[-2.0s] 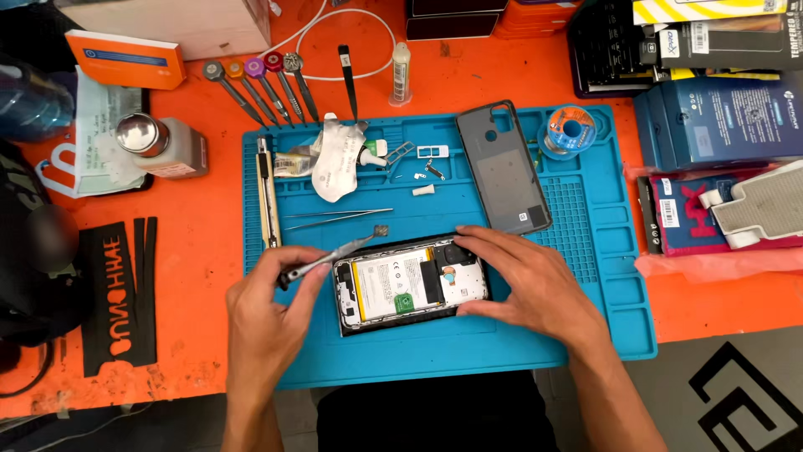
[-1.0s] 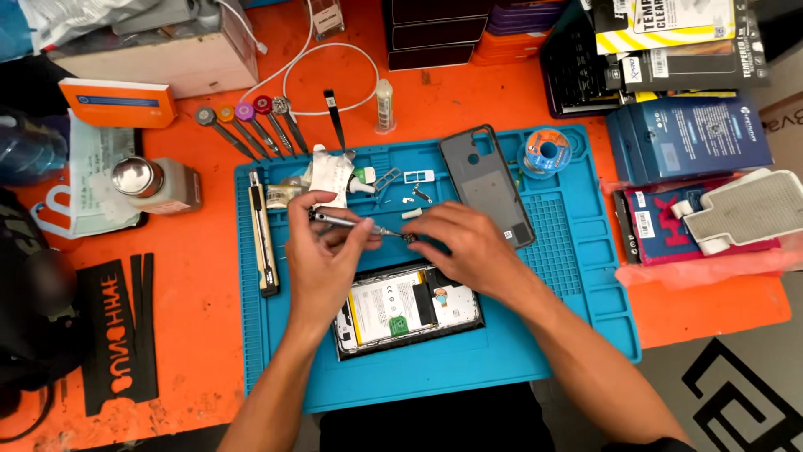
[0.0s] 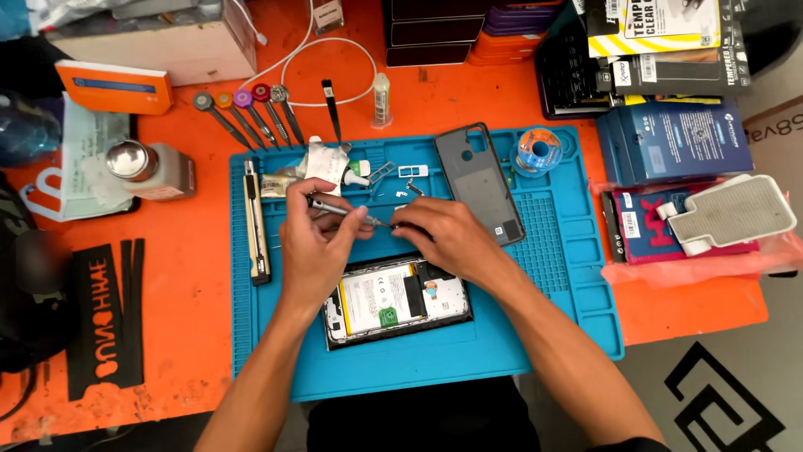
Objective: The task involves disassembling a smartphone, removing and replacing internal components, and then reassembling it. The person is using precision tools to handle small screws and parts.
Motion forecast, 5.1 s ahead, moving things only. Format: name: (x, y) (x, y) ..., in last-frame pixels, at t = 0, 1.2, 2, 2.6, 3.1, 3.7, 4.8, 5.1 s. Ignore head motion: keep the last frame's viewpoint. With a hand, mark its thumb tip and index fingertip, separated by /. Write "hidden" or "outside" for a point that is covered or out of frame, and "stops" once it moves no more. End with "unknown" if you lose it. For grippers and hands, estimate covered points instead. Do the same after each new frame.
left hand: (360, 211)/(333, 187) (366, 218)/(340, 201) stops

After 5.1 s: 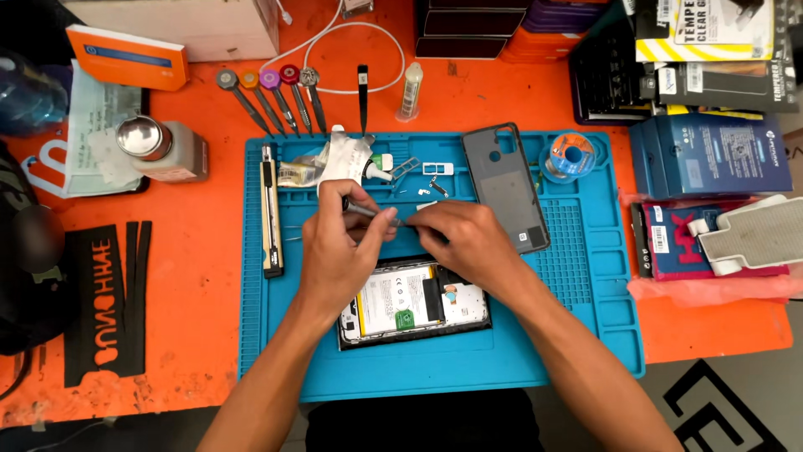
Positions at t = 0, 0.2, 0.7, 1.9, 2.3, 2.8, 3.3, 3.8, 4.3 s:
silver precision screwdriver: (373, 213) (374, 215) (372, 216) (360, 213) (347, 207) (352, 208) (355, 208) stops
small square metal phone part: hidden hidden (417, 227) (409, 225) (399, 218) (403, 218) (409, 217) stops
small white cap: (425, 206) (425, 206) (425, 206) (425, 206) (425, 206) (430, 208) (440, 195) (447, 182) (414, 134)
left hand: (390, 212)/(365, 197) (391, 214)/(368, 199) (388, 213)/(361, 198) (378, 211)/(348, 191) (361, 204)/(331, 184) (364, 205)/(334, 182) (367, 205)/(337, 180) (370, 208)/(340, 181) (375, 211)/(348, 183)
right hand: (421, 224)/(410, 225) (418, 226)/(409, 226) (424, 219)/(413, 215) (431, 211)/(413, 205) (425, 225)/(415, 216) (452, 213)/(440, 205) (452, 201)/(450, 193) (455, 191)/(457, 183) (419, 145)/(417, 128)

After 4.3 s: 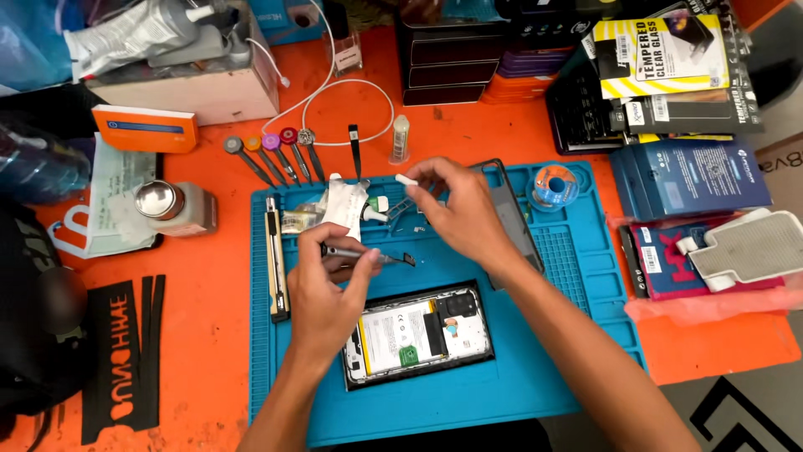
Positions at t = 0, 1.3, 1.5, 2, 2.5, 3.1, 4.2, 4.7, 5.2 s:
small white cap: (405, 180) (376, 154) (372, 151) (395, 179) stops
flux syringe with green label: (400, 139) (400, 139) (400, 139) (400, 139) (379, 116) (391, 113) (405, 135) stops
right hand: (410, 190)/(407, 176) (373, 167)/(381, 165) (386, 161)/(382, 159) (401, 174)/(388, 172) (387, 144)/(397, 124) (402, 138)/(402, 120) (419, 275)/(408, 256) (420, 262)/(406, 256) (420, 261)/(402, 255)

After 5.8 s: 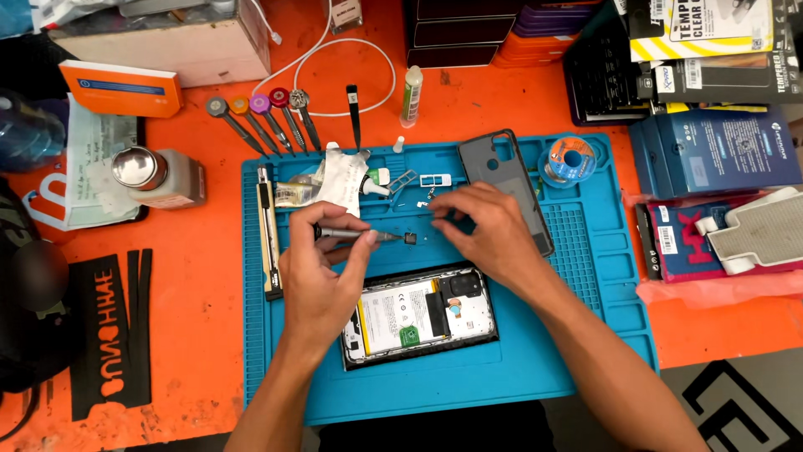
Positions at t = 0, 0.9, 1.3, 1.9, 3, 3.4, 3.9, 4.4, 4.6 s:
silver precision screwdriver: (355, 234) (364, 237) (361, 236) (352, 235) (340, 231) (343, 232) (345, 232) (357, 241) (369, 246)
small square metal phone part: (410, 239) (418, 234) (415, 237) (411, 238) (412, 233) (413, 230) (414, 232) (425, 248) (431, 252)
left hand: (369, 236)/(342, 209) (376, 240)/(350, 212) (375, 241)/(347, 213) (367, 234)/(336, 210) (353, 228)/(314, 208) (360, 232)/(320, 212) (362, 232)/(322, 213) (374, 244)/(336, 216) (387, 249)/(354, 219)
right hand: (438, 221)/(428, 208) (424, 230)/(417, 228) (424, 233)/(417, 231) (434, 224)/(429, 222) (421, 239)/(431, 203) (423, 232)/(430, 200) (427, 231)/(429, 205) (470, 308)/(459, 298) (461, 319)/(453, 298)

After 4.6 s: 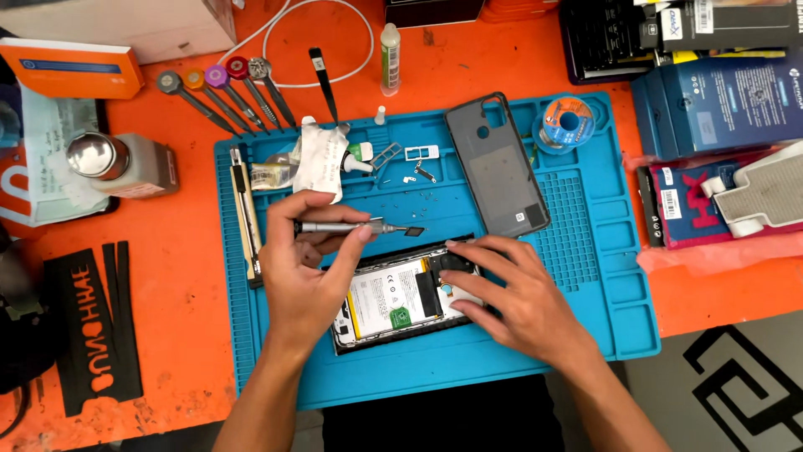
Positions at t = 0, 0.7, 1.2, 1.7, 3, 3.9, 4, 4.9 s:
silver precision screwdriver: (348, 227) (351, 229) (353, 231) (354, 230) (360, 228) (382, 239) stops
small square metal phone part: (414, 231) (417, 234) (418, 236) (419, 236) (414, 224) (438, 225) stops
smartphone with back removed: (408, 295) (407, 290) (407, 291) (407, 291) (407, 292) (411, 288) (412, 286) (454, 292)
left hand: (367, 230)/(329, 200) (369, 231)/(335, 197) (372, 232)/(338, 198) (372, 234)/(338, 200) (371, 227)/(353, 210) (423, 325)/(431, 248) (421, 322)/(430, 245) (436, 289)/(414, 215)
right hand: (452, 298)/(442, 277) (453, 297)/(447, 288) (451, 277)/(450, 275) (451, 276)/(450, 281) (454, 278)/(456, 240) (465, 310)/(461, 246) (463, 308)/(462, 243) (505, 281)/(519, 218)

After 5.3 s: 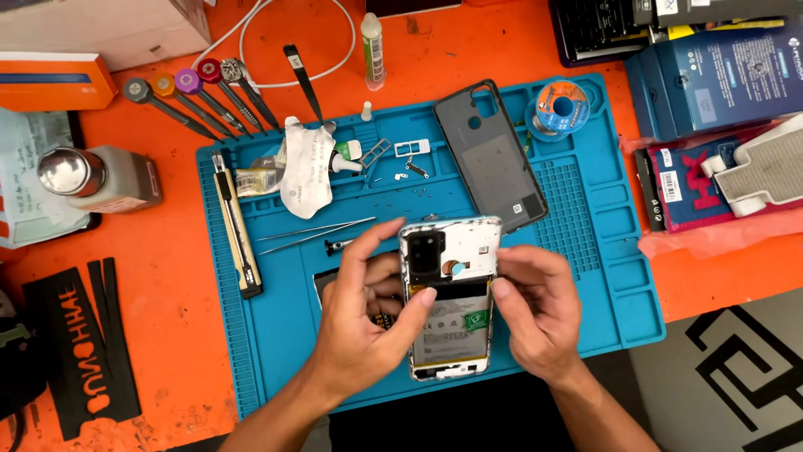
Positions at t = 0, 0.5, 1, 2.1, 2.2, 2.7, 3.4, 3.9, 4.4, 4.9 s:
smartphone with back removed: (449, 298) (441, 311) (442, 309) (443, 292) (449, 293) (460, 265) (399, 265) (393, 264) (390, 265) (417, 291)
left hand: (431, 294)/(399, 225) (437, 282)/(414, 244) (424, 278)/(411, 252) (430, 286)/(394, 196) (440, 304)/(401, 205) (444, 310)/(429, 268) (386, 288)/(366, 229) (387, 290)/(363, 237) (385, 292)/(357, 240) (402, 303)/(385, 242)
right hand: (501, 286)/(508, 255) (480, 290)/(473, 254) (479, 291)/(468, 258) (472, 278)/(478, 210) (469, 275)/(477, 207) (487, 279)/(488, 224) (479, 295)/(464, 267) (458, 316)/(450, 320) (453, 318)/(448, 320) (464, 273)/(467, 218)

